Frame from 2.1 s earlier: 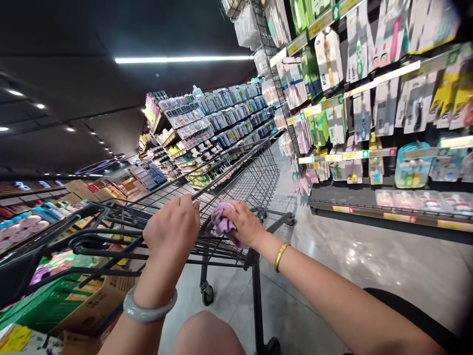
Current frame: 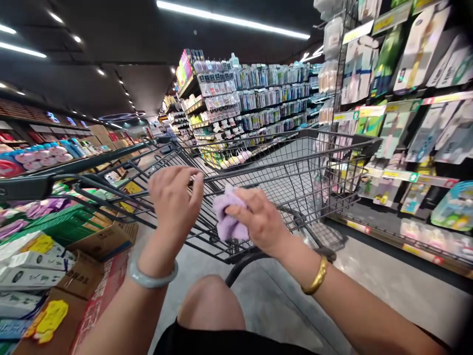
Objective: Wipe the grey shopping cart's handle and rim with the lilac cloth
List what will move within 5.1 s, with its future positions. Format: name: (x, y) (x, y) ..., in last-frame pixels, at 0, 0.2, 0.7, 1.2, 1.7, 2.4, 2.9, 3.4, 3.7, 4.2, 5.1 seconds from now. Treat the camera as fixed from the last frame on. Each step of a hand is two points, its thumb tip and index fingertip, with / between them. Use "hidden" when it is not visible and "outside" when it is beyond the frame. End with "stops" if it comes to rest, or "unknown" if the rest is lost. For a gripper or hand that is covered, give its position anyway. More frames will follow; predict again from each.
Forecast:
grey wire shopping cart: (233, 189) (237, 185) (245, 185) (242, 183) (253, 179) (251, 186) (247, 186) (246, 184) (246, 182) (249, 180) (264, 182)
lilac cloth: (228, 214) (231, 238) (251, 218) (324, 170) (334, 167) (354, 164) (362, 166) (353, 172) (302, 190) (306, 194) (356, 190)
left hand: (202, 175)/(201, 176) (247, 171)/(244, 172) (256, 166)/(243, 180) (261, 161)/(255, 171) (295, 166)/(285, 159) (299, 166)/(288, 166) (295, 169)/(288, 165) (287, 176)/(287, 162) (288, 174)/(287, 162) (300, 171)/(288, 162) (295, 168)/(283, 167)
right hand: (238, 216)/(224, 211) (231, 231)/(221, 228) (249, 209)/(245, 207) (315, 168)/(313, 160) (331, 166)/(326, 158) (341, 166)/(346, 159) (352, 164)/(356, 156) (346, 172)/(346, 165) (314, 194)/(308, 186) (311, 201)/(304, 195) (364, 185)/(358, 181)

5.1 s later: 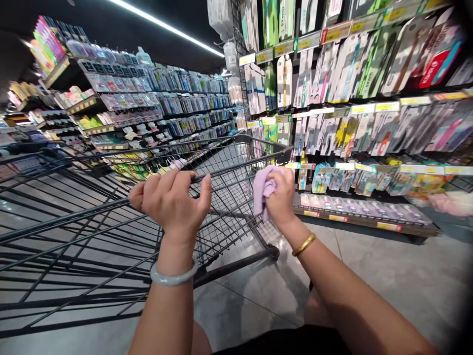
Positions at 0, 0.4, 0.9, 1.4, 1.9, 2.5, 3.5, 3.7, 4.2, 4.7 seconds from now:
grey wire shopping cart: (174, 202) (177, 199) (175, 198) (179, 198) (176, 194) (179, 186) (206, 180) (199, 178) (208, 171) (190, 180)
lilac cloth: (264, 187) (228, 219) (217, 238) (226, 232) (235, 226) (240, 215) (265, 213) (268, 210) (260, 203) (260, 200)
left hand: (206, 179)/(196, 180) (187, 180)/(185, 186) (178, 176)/(177, 186) (234, 187)/(229, 164) (231, 179)/(227, 169) (211, 178)/(207, 174) (246, 177)/(235, 201) (241, 179)/(237, 189) (236, 168)/(233, 174) (249, 178)/(241, 174)
right hand: (268, 183)/(264, 180) (219, 237)/(219, 239) (213, 250)/(217, 252) (212, 243)/(210, 242) (233, 221)/(229, 221) (241, 222)/(240, 223) (274, 205)/(266, 202) (272, 200)/(264, 197) (263, 199)/(263, 189) (263, 202)/(254, 190)

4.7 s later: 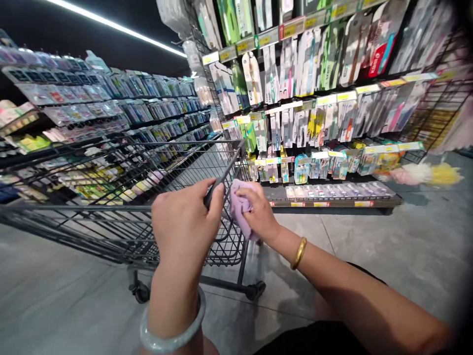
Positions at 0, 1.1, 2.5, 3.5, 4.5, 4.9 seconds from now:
grey wire shopping cart: (152, 199) (123, 216) (134, 215) (124, 216) (129, 212) (128, 210)
lilac cloth: (241, 205) (241, 197) (232, 210) (226, 232) (229, 223) (221, 214)
left hand: (222, 186)/(215, 181) (212, 189)/(214, 191) (202, 194)/(197, 194) (199, 199)/(200, 189) (217, 201)/(197, 182) (197, 201)/(186, 208)
right hand: (245, 207)/(233, 196) (242, 199)/(235, 188) (226, 207)/(229, 197) (218, 228)/(210, 216) (220, 216)/(214, 206) (220, 216)/(211, 205)

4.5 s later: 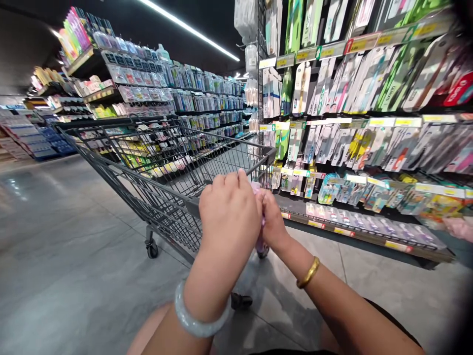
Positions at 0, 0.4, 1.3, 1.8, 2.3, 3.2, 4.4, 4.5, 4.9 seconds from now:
grey wire shopping cart: (188, 180) (190, 178) (198, 174) (200, 177) (197, 177) (189, 180) (205, 179) stops
lilac cloth: (259, 217) (255, 206) (259, 194) (255, 203) (256, 218) (250, 240) (262, 202) (265, 206) (266, 194)
left hand: (260, 192)/(244, 170) (245, 186)/(230, 191) (248, 185)/(239, 167) (241, 184)/(240, 169) (248, 185)/(242, 167) (242, 189)/(245, 168) (249, 185)/(236, 167) (249, 185)/(237, 168) (252, 188)/(239, 175)
right hand: (252, 207)/(249, 197) (253, 208)/(247, 195) (254, 188)/(254, 180) (252, 197)/(251, 188) (253, 211)/(251, 202) (245, 224)/(241, 212) (261, 203)/(261, 193) (265, 202)/(265, 194) (263, 195)/(263, 185)

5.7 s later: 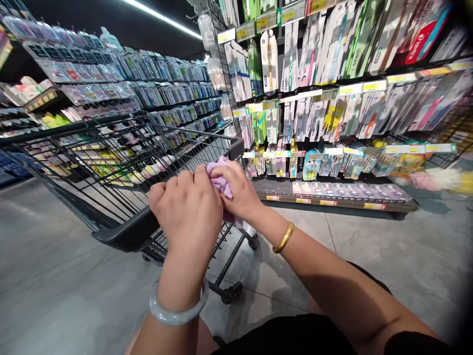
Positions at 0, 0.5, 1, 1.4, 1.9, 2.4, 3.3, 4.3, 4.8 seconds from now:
grey wire shopping cart: (152, 182) (152, 181) (159, 178) (165, 176) (146, 191) (146, 190) (163, 185) (144, 195) (144, 199)
lilac cloth: (221, 183) (219, 195) (190, 218) (237, 184) (231, 188) (227, 204) (207, 220) (211, 199) (215, 199)
right hand: (220, 189)/(215, 174) (216, 192)/(211, 165) (197, 222)/(180, 205) (235, 176)/(237, 162) (224, 187)/(222, 173) (224, 200)/(225, 182) (214, 226)/(200, 226) (210, 207)/(198, 203) (218, 211)/(205, 203)

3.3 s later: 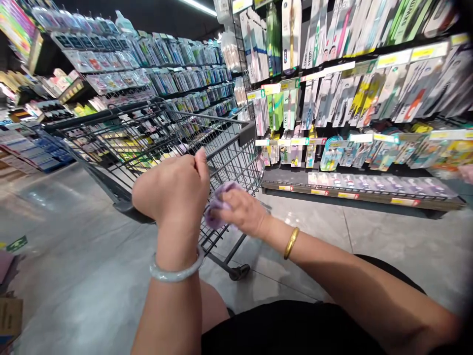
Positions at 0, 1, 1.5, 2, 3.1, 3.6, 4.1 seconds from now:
grey wire shopping cart: (177, 168) (160, 177) (161, 181) (160, 178) (164, 177) (158, 183) (127, 191)
lilac cloth: (220, 204) (224, 184) (228, 184) (208, 192) (178, 192) (177, 209) (153, 214)
left hand: (203, 153)/(194, 173) (208, 157)/(203, 161) (174, 154)/(175, 168) (189, 154)/(183, 180) (150, 186)/(149, 201) (148, 183)/(145, 198) (104, 205)/(105, 218)
right hand: (226, 211)/(213, 209) (222, 192)/(211, 187) (231, 196)/(218, 187) (208, 189)/(209, 170) (180, 193)/(183, 168) (181, 204)/(171, 185) (158, 209)/(145, 190)

